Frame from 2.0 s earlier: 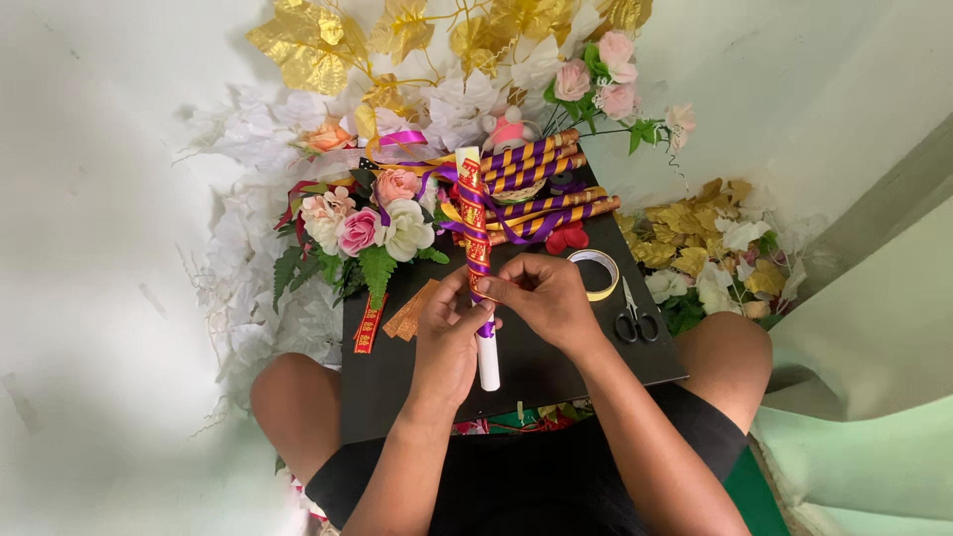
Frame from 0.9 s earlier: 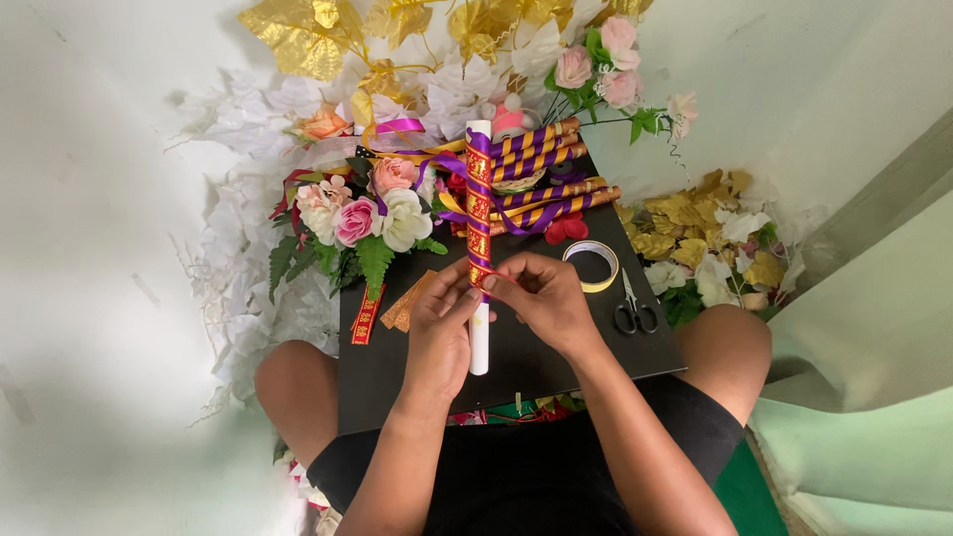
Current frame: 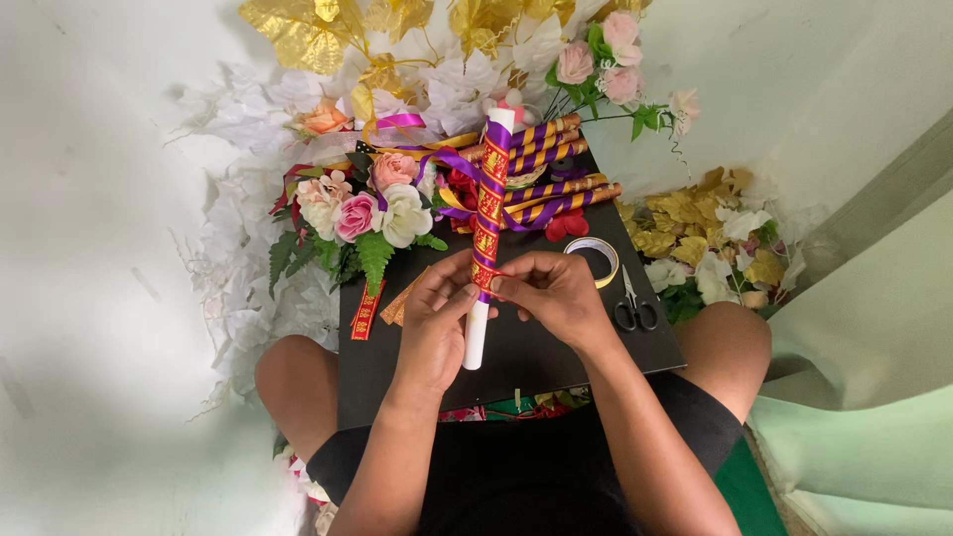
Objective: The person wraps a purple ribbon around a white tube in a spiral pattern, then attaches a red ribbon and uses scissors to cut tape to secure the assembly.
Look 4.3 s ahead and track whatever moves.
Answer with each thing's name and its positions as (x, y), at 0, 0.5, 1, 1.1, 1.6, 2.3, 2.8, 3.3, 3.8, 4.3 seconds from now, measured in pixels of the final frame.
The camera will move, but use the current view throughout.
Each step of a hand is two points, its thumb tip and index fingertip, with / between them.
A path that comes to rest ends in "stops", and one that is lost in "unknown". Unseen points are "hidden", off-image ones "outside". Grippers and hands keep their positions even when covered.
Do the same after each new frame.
white tube wrapped in purple and red ribbon: (487, 238) (489, 240) (478, 240) (476, 237) (475, 240) (463, 240) (458, 238) (456, 240) (461, 247) (457, 250)
right hand: (490, 285)/(494, 277) (486, 288)/(498, 284) (483, 287)/(497, 289) (482, 288)/(494, 287) (483, 293)/(489, 287) (478, 301)/(494, 300) (485, 302)/(485, 293) (478, 307)/(492, 304) (482, 318)/(492, 316) (471, 322)/(485, 316)

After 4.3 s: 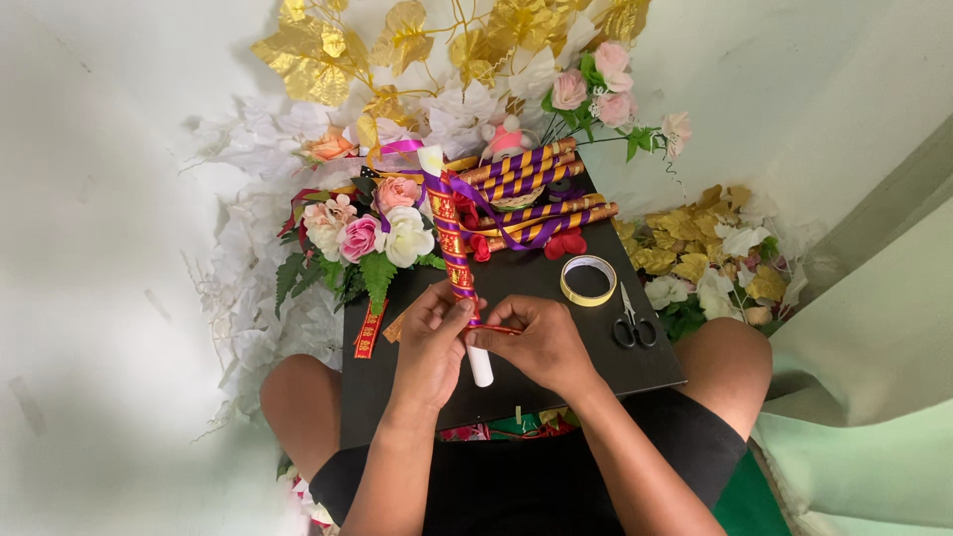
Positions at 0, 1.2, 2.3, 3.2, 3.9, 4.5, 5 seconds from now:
white tube wrapped in purple and red ribbon: (457, 266) (449, 268) (441, 257) (432, 269) (474, 258) (462, 248) (434, 252)
left hand: (470, 301)/(466, 279) (462, 296)/(456, 275) (446, 292)/(457, 264) (429, 298)/(455, 279) (481, 345)/(496, 313) (465, 334)/(476, 308) (451, 324)/(465, 307)
right hand: (471, 337)/(485, 331) (474, 343)/(486, 321) (478, 333)/(494, 313) (473, 350)/(470, 337) (491, 343)/(492, 326) (492, 329)/(495, 308) (525, 422)/(516, 408)

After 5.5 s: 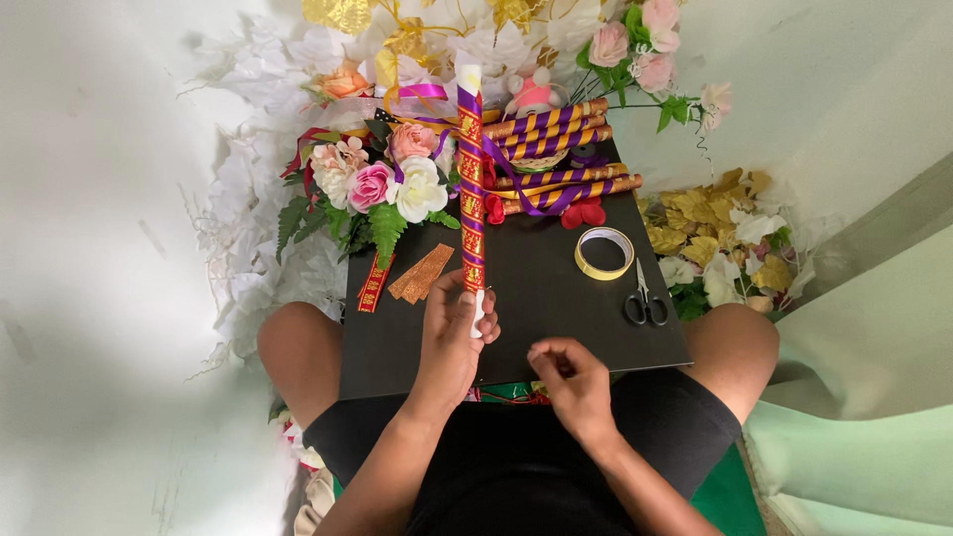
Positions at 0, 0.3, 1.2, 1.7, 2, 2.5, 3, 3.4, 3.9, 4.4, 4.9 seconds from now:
white tube wrapped in purple and red ribbon: (472, 203) (494, 199) (540, 202) (564, 207) (578, 216) (602, 221) (584, 198) (557, 192) (550, 200) (541, 227) (506, 277)
small piece of yellow tape: (535, 348) (538, 335) (524, 329) (519, 324) hidden hidden hidden hidden hidden hidden hidden
left hand: (474, 297)/(473, 281) (484, 310)/(477, 287) (505, 326)/(496, 302) (512, 332)/(502, 304) (515, 332)/(506, 303) (520, 328)/(519, 299) (506, 321)/(505, 300) (498, 328)/(493, 296) (500, 333)/(508, 306) (496, 337)/(506, 315) (454, 326)/(457, 311)
right hand: (533, 354)/(532, 352) (536, 349)/(534, 330) (532, 336)/(538, 296) (530, 328)/(558, 313) (529, 327)/(560, 320) (530, 321)/(563, 319) (525, 320)/(566, 320) (513, 331)/(536, 310) (520, 345)/(531, 328) (509, 350)/(518, 334) (649, 316)/(652, 310)

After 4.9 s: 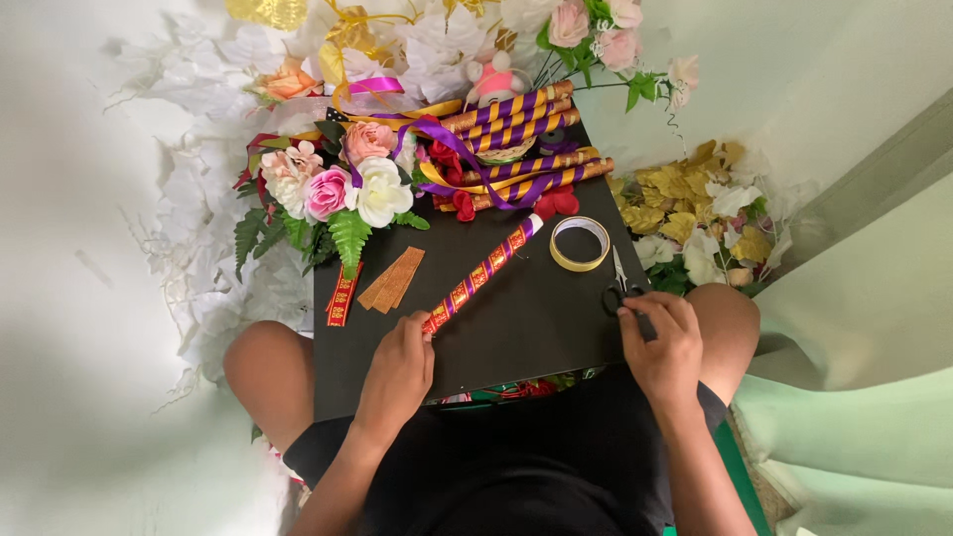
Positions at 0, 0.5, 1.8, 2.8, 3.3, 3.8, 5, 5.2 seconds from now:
white tube wrapped in purple and red ribbon: (476, 280) (463, 272) (446, 280) stops
roll of yellow tape: (579, 243) (579, 243) (472, 378) (488, 398) (514, 422) (521, 442) (503, 416) (495, 413)
black-handled scissors: (621, 284) (621, 284) (621, 284) (621, 284) (621, 284) (621, 284) (621, 279) (601, 281)
left hand: (426, 336)/(429, 320) (421, 328)/(420, 307) (500, 410)/(485, 327) (525, 442)/(507, 356) (536, 473)/(524, 376) (547, 509)/(534, 402) (525, 459)/(521, 356) (517, 460)/(511, 352)
right hand: (626, 308)/(629, 302) (631, 315)/(632, 309) (506, 367)/(497, 347) (528, 369)/(556, 383) (544, 369)/(555, 373) (539, 372)/(554, 376) (622, 300)/(643, 295) (613, 301)/(614, 278)

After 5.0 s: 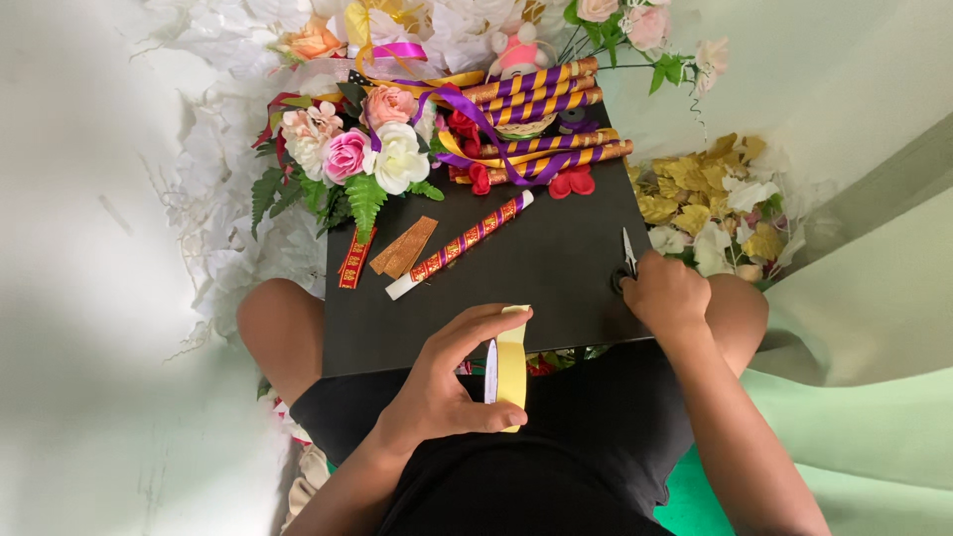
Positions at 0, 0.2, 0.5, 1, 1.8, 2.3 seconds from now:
roll of yellow tape: (506, 377) (498, 373) (491, 372) (498, 383) (505, 398) (502, 400)
black-handled scissors: (630, 264) (609, 264) (586, 308) (572, 374) (563, 381) (562, 376)
left hand: (525, 416)/(528, 319) (518, 415)/(519, 315) (516, 427)/(507, 310) (522, 443)/(525, 326) (524, 454)/(537, 348) (522, 454)/(534, 348)
right hand: (629, 284)/(650, 280) (620, 283)/(623, 261) (603, 331)/(568, 291) (573, 418)/(549, 359) (567, 426)/(532, 375) (570, 414)/(537, 374)

